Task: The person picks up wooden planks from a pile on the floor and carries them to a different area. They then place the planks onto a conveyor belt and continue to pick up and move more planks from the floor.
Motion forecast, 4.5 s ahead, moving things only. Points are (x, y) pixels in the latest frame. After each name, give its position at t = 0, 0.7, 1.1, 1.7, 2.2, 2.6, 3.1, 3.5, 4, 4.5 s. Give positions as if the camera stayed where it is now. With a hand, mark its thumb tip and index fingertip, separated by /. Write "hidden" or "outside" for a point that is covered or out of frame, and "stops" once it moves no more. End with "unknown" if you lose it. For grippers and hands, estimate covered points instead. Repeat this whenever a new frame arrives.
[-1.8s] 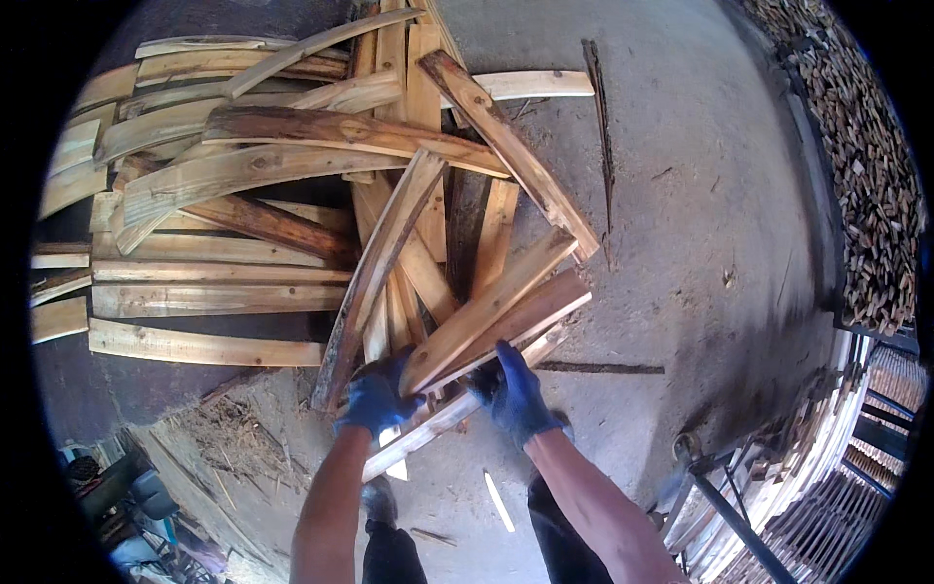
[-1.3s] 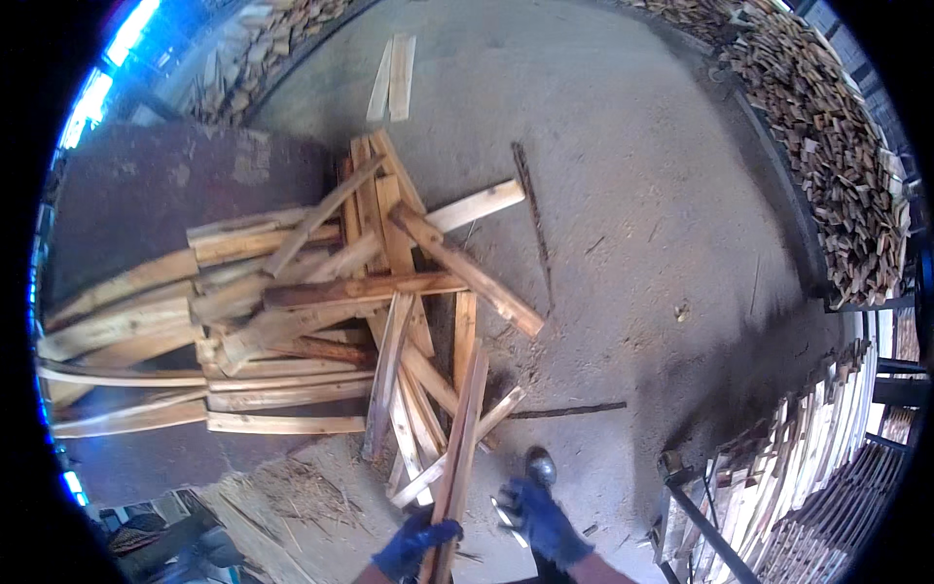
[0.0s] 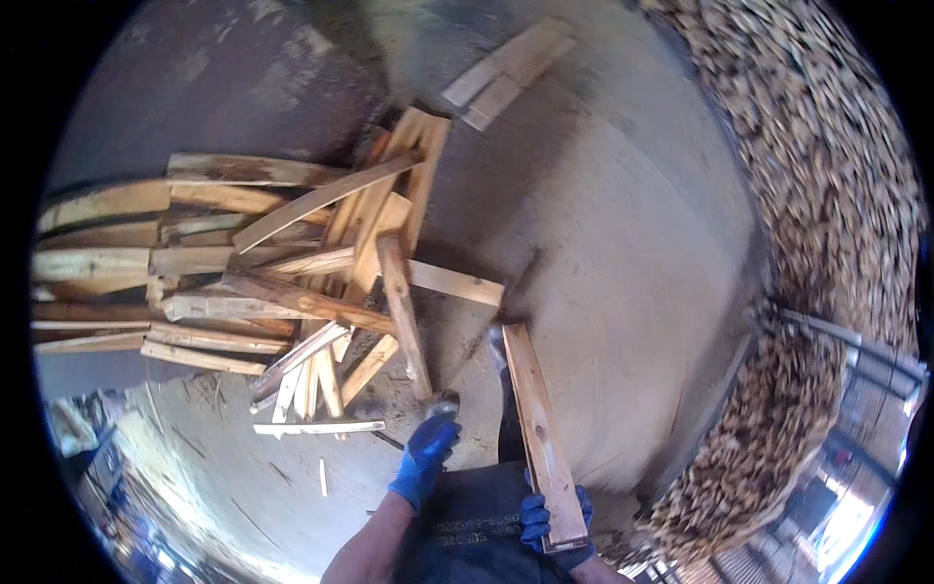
curved light wooden plank: (537, 435) (579, 344) (569, 359) (561, 362) (563, 353) (547, 388) (522, 443) (512, 436) (510, 445) (545, 451)
flat grained wooden plank: hidden hidden (519, 322) (524, 335) (523, 333) (513, 376) (435, 346) (450, 338) (484, 378) (502, 379)
reddish bark-edged plank: (403, 314) (406, 288) (429, 312) (457, 289) (452, 311) (456, 312) (456, 312) (460, 330) (514, 344) (506, 330)
left hand: (456, 439)/(456, 423) (431, 347)/(403, 349) (427, 376)/(410, 371) (446, 354)/(435, 355) (459, 364)/(431, 355) (539, 397)/(551, 386) (464, 433)/(473, 415) (454, 416)/(473, 402) (429, 463)/(444, 431) (464, 520)/(462, 495)
right hand: (584, 485)/(532, 490) (601, 390)/(579, 419) (595, 391)/(561, 421) (569, 413)/(556, 427) (574, 395)/(561, 410) (575, 466)/(574, 449) (469, 295)/(448, 312) (487, 264)/(449, 256) (579, 365)/(575, 340) (549, 362)/(546, 345)

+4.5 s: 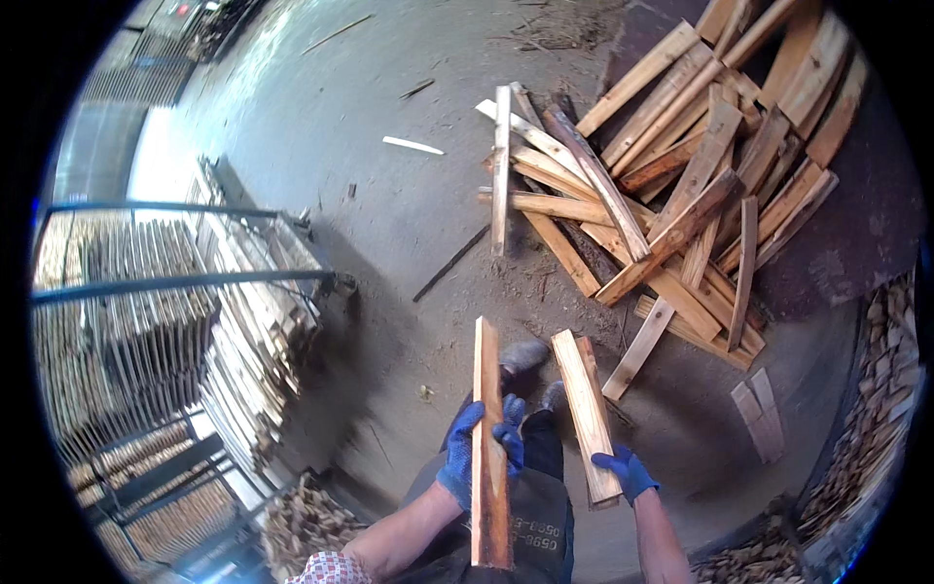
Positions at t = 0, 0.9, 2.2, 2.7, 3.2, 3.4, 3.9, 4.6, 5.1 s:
curved light wooden plank: (490, 445) (466, 428) hidden hidden (565, 401) stops
flat grained wooden plank: (584, 416) (615, 538) hidden hidden hidden hidden hidden hidden hidden
reddish bark-edged plank: (600, 406) (606, 508) hidden hidden hidden hidden hidden hidden hidden
bunch of thin pale boards: (760, 415) (760, 415) (760, 415) (760, 415) (760, 415) (762, 416) (743, 426) (772, 418) (818, 448)
left hand: (485, 407)/(513, 401) (508, 459)/(509, 466) (734, 446)/(735, 445) (794, 489)/(788, 482) (738, 449)/(734, 446) (739, 426)/(734, 422) (741, 444)/(742, 439) (768, 435)/(761, 434) (821, 448)/(813, 447)
right hand: (596, 459)/(598, 450) (593, 557)/(582, 551) (843, 548)/(843, 538) unknown

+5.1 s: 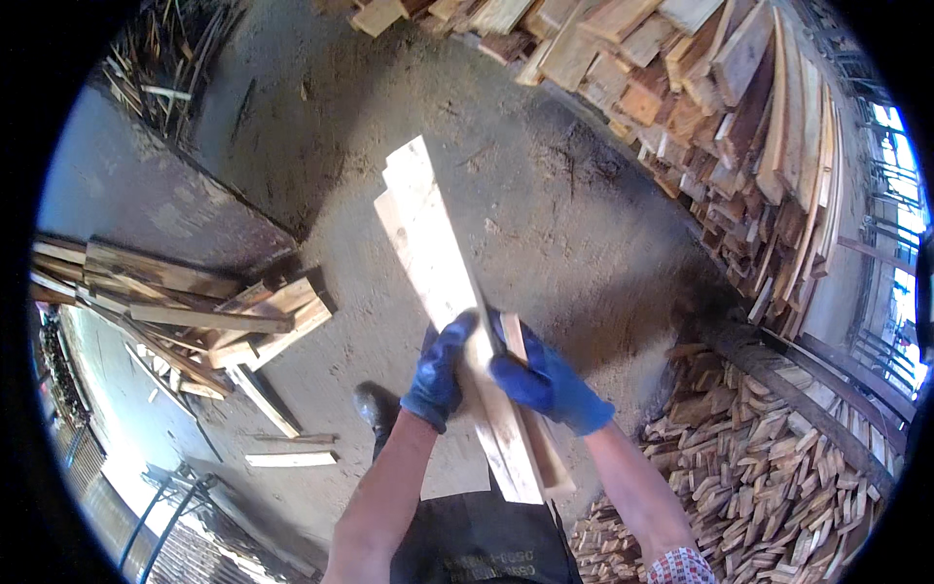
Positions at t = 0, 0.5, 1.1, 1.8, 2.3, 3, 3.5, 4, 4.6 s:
bunch of thin pale boards: (464, 321) (447, 349) (396, 258) (356, 276) stops
thin bowed tan slat: (209, 318) (209, 318) (209, 318) (218, 292) (253, 396) (285, 471) (291, 460) (291, 460) (301, 477)
orange bark-edged slat: hidden hidden (233, 309) (233, 309) (233, 309) (248, 381) (236, 460) (294, 477) (293, 490)
long brown bark-faced plank: hidden hidden hidden (166, 354) (166, 354) (166, 354) (166, 354) (166, 354) (189, 362)
left hand: (462, 320)/(477, 312) (399, 330)/(441, 315) (422, 394)/(430, 376) (315, 442)/(324, 426) (278, 420)/(275, 409) (261, 430)/(274, 412) (259, 470)/(272, 456) (313, 473)/(314, 484) (316, 484)/(319, 483)
right hand: (506, 359)/(501, 326) (506, 418)/(495, 391) (484, 295)/(468, 245) (258, 323)/(246, 290) (259, 415)/(254, 400) (288, 420)/(299, 407) (271, 484)/(284, 475) (287, 399)/(290, 388) (164, 336)/(155, 340)

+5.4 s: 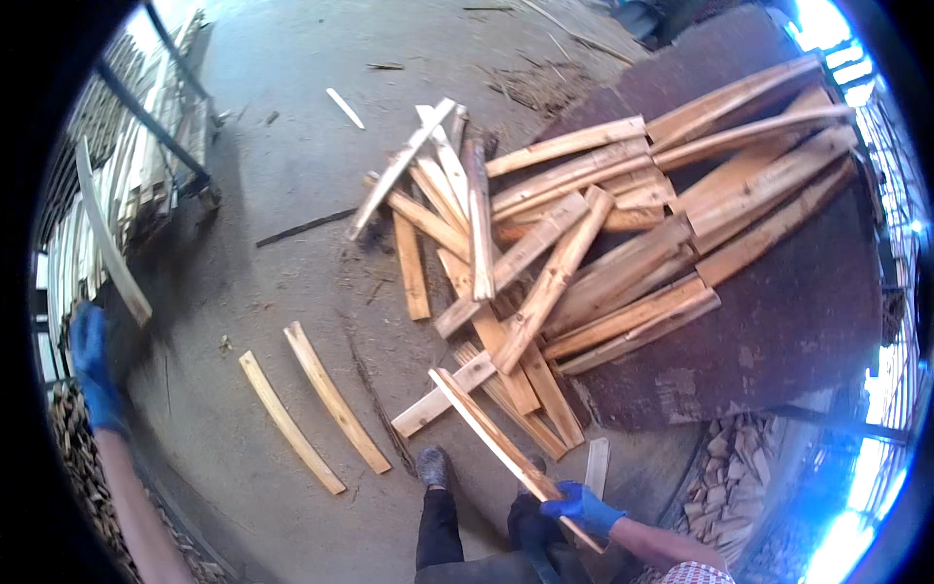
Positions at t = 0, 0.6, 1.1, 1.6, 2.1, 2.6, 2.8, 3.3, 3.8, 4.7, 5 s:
thin bowed tan slat: (107, 238) (148, 219) stops
long brown bark-faced plank: (514, 458) (443, 438) (448, 462) (329, 428) (309, 431) stops
knotty pale plank: (556, 280) (561, 281) (508, 444) (532, 462) (617, 528) (607, 503) stops
wide smooth orange plank: (492, 336) (492, 336) (492, 336) (492, 336) (492, 336) (492, 336) (492, 336) (485, 406) (519, 492) (621, 490) (621, 490)
tan plank with small knot: (549, 391) (549, 391) (549, 391) (549, 391) (549, 391) (528, 368) (513, 366) (530, 415) (534, 505) (626, 476) (626, 476)
pale plank with dark knot: (442, 396) (442, 396) (442, 396) (442, 396) (442, 396) (442, 396) (442, 396) (442, 396) (442, 396) (442, 396) (471, 365)
left hand: (126, 323)/(126, 327) (459, 457)/(464, 446) (472, 486)/(474, 476) (369, 477)/(353, 468) (491, 527)/(486, 521) (489, 486)/(485, 482) (511, 408)/(500, 407) (515, 466)/(505, 462) outside (515, 517)/(499, 504) (456, 416)/(438, 385)
right hand: (540, 507)/(543, 495) (533, 332)/(539, 319) (515, 475)/(509, 467) (549, 501)/(537, 484) (604, 549)/(616, 537) (538, 411)/(558, 383) (533, 416)/(552, 382) (548, 444)/(550, 413) (552, 529)/(551, 505) (551, 501)/(560, 487) (519, 447)/(540, 423)

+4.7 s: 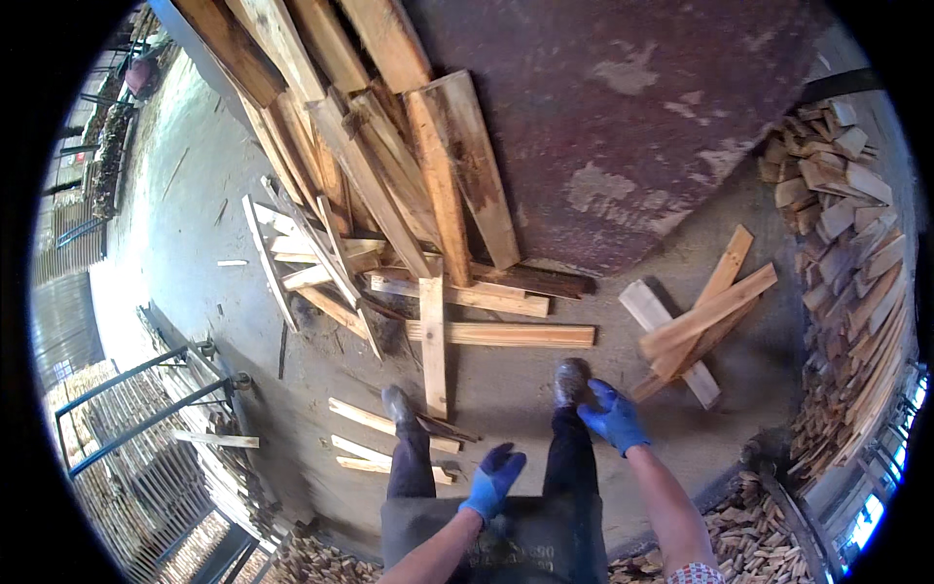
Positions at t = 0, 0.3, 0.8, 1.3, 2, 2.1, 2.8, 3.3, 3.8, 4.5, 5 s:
pale plank with dark knot: (433, 339) (440, 318) (441, 374) (680, 381) (677, 310) (677, 310) (677, 310) (677, 310) (677, 310) hidden hidden
striped-grain plank: (501, 334) (506, 337) (512, 387) (691, 396) (704, 337) (704, 337) (704, 337) (704, 337) (704, 337) hidden hidden
split dark-stained plank: (479, 168) (479, 168) (479, 168) (479, 168) (479, 168) (479, 168) (488, 236) (684, 398) hidden hidden hidden
thick pale plank: hidden hidden hidden hidden (343, 189) (343, 189) (343, 189) (343, 189) (343, 189) (349, 162) (370, 244)
long brown plank: (372, 187) (372, 187) (372, 187) (372, 187) (372, 187) (372, 187) (372, 187) (372, 187) (372, 187) (372, 187) (395, 202)
orange plank with bark edge: (441, 190) (441, 190) (441, 190) (441, 190) (441, 190) (441, 190) (441, 190) (441, 190) (441, 190) (462, 165) (450, 213)
left hand: (523, 458)/(514, 445) (456, 373)/(425, 360) (449, 395)/(447, 390) (661, 436)/(646, 421) (480, 430)/(480, 423) (457, 428)/(460, 423) (437, 423)/(443, 412) (496, 432)/(497, 420) (528, 451)/(527, 440) (387, 247)/(367, 226) (427, 302)/(418, 276)
right hand: (582, 408)/(594, 380) (538, 354)/(538, 318) (535, 429)/(549, 418) (678, 433)/(670, 428) (546, 388)/(549, 373) (508, 340)/(514, 318) (508, 224)/(516, 176) (702, 502)/(712, 486) (645, 411)/(637, 408) (458, 229)/(473, 218) (467, 284)/(480, 272)

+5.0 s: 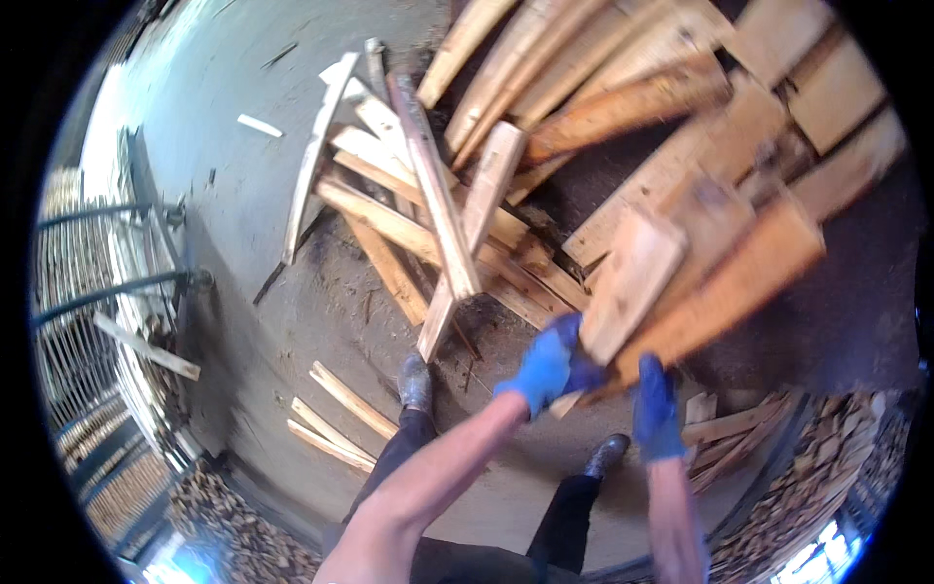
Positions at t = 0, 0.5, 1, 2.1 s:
thick pale plank: (630, 285) (190, 277) (310, 415) (285, 410)
long brown plank: (686, 255) (262, 152) (322, 433) (266, 414)
orange plank with bark edge: (708, 304) (293, 135) (319, 401) (323, 360)
narrow grey bark slat: (432, 182) (432, 182) (432, 182) (344, 272)
pale rough-edged plank: (470, 238) (470, 238) (470, 238) (529, 351)
left hand: (609, 371)/(595, 323) (277, 371)/(298, 303) (327, 458)/(325, 446) (366, 414)/(379, 382)
right hand: (646, 365)/(644, 347) (368, 327)/(371, 306) (376, 415)/(388, 382) (573, 295)/(565, 285)

